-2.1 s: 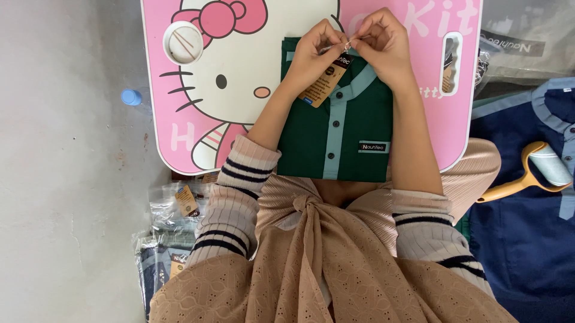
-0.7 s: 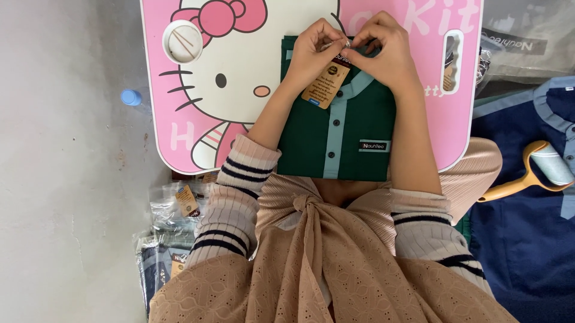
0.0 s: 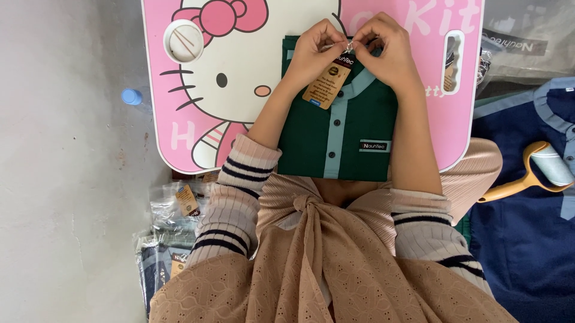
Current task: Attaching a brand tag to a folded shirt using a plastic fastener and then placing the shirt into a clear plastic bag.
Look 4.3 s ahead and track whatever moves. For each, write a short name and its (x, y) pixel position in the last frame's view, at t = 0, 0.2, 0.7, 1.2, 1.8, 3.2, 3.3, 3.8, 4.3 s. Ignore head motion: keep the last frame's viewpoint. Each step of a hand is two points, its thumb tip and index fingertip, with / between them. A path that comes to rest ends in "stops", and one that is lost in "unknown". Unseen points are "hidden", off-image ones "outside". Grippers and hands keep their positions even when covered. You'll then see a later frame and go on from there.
left hand: (344, 46)/(340, 45) (346, 47)/(342, 46) (344, 45)/(339, 44) (344, 44)/(340, 43) (344, 43)/(342, 44) (344, 42)/(342, 43) (343, 42)/(341, 41) (340, 47)/(335, 49) (337, 50)/(329, 49)
right hand: (357, 47)/(357, 43) (354, 47)/(356, 42) (353, 47)/(355, 43) (352, 52)/(350, 43) (353, 47)/(353, 42) (366, 34)/(360, 42) (365, 38)/(362, 44) (366, 44)/(365, 46) (368, 48)/(366, 48)

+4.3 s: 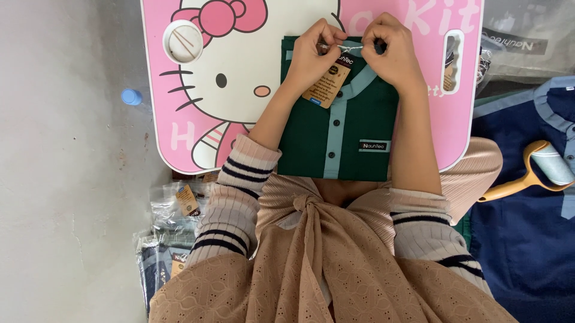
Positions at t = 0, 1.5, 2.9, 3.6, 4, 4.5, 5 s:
brown brand tag with white fastener: (328, 81) (312, 61) stops
clear plastic bag: hidden (522, 5) outside (420, 84) (390, 106) (352, 97) (343, 102)
left hand: (338, 49)/(329, 48) (351, 115)/(330, 78) (357, 122)/(345, 81) (294, 85)/(283, 51) (292, 61)/(275, 29) unknown
right hand: (368, 46)/(366, 47) (530, 39)/(541, 22) outside (484, 149)/(521, 116) (470, 174)/(490, 135) (399, 159)/(425, 154) (394, 168)/(419, 161)

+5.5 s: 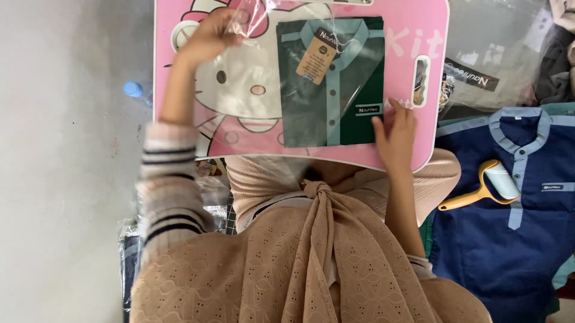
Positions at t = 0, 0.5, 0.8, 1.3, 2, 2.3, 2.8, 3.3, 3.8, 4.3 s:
folded dark green shirt: (332, 83) (364, 100) (368, 106) (372, 105) (376, 73) (375, 88) (389, 105) (410, 85) (421, 85) (389, 97)
brown brand tag with white fastener: (317, 57) (357, 72) (369, 73) (364, 75) hidden hidden hidden hidden hidden hidden
clear plastic bag: (287, 85) (307, 57) (303, 60) (301, 65) (294, 56) (272, 65) (273, 68) (280, 68) (294, 69) (305, 70)
left hand: (238, 42)/(245, 17) (315, 9)/(318, 3) (382, 101)/(358, 51) (335, 77)/(345, 53) (314, 62)/(328, 47) (312, 65)/(325, 50) (324, 72)/(316, 79) (329, 60)/(345, 66) (324, 37)/(350, 27) (352, 61)/(377, 51)
right hand: (375, 119)/(390, 99) (393, 149)/(400, 130) (382, 159)/(396, 138) (358, 164)/(350, 137) (390, 68)/(398, 43) (377, 89)/(406, 69) (398, 114)/(410, 105) (410, 97)/(428, 97) (415, 102)/(436, 106) (391, 118)/(409, 115)

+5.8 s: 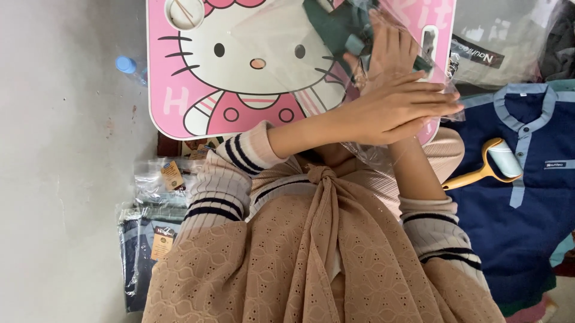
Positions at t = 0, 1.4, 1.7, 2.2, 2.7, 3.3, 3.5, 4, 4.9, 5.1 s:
folded dark green shirt: (352, 36) (309, 61) (301, 53) (310, 53) (342, 97) (348, 105) (345, 105) (352, 102) (359, 66) (343, 62)
brown brand tag with white fastener: hidden (320, 27) (319, 11) (315, 12) (324, 88) (326, 125) (322, 126) (325, 126) (321, 77) (330, 40)
clear plastic bag: (350, 72) (326, 78) (320, 69) (333, 70) (370, 82) (350, 84) (349, 85) (354, 88) (359, 64) (343, 64)
left hand: (425, 120)/(459, 103) (378, 162)/(404, 149) (360, 165)/(383, 133) (305, 73)/(279, 40) (360, 138)/(348, 141) (304, 65)/(281, 40) (292, 45)/(280, 26) (293, 40)/(299, 30) outside unknown
right hand: (338, 51)/(374, 11) (302, 92)/(316, 46) (292, 82)/(307, 35) (388, 152)/(405, 105) (449, 120)/(492, 105) (410, 61)/(425, 39) (413, 59)/(420, 38) (423, 64)/(426, 37) (447, 84)/(447, 76) (397, 113)/(406, 98)

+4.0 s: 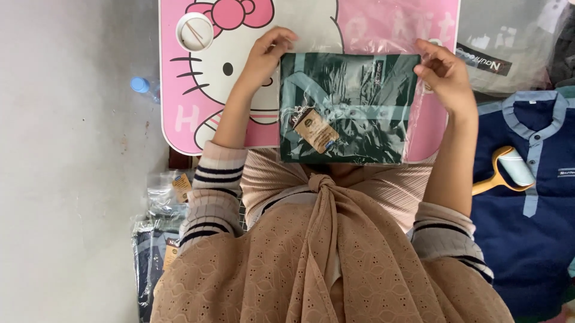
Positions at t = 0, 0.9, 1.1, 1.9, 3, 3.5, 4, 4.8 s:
folded dark green shirt: (347, 108) (352, 74) (339, 70) stops
brown brand tag with white fastener: (314, 129) (310, 90) (320, 51) (335, 18) stops
clear plastic bag: (349, 94) (352, 72) (339, 72) stops
left hand: (288, 50)/(293, 41) outside unknown
right hand: (415, 70)/(416, 44) (439, 88)/(439, 81) (392, 118)/(401, 103) (361, 18)/outside (359, 17)/outside (359, 17)/outside (357, 18)/outside (361, 28)/outside

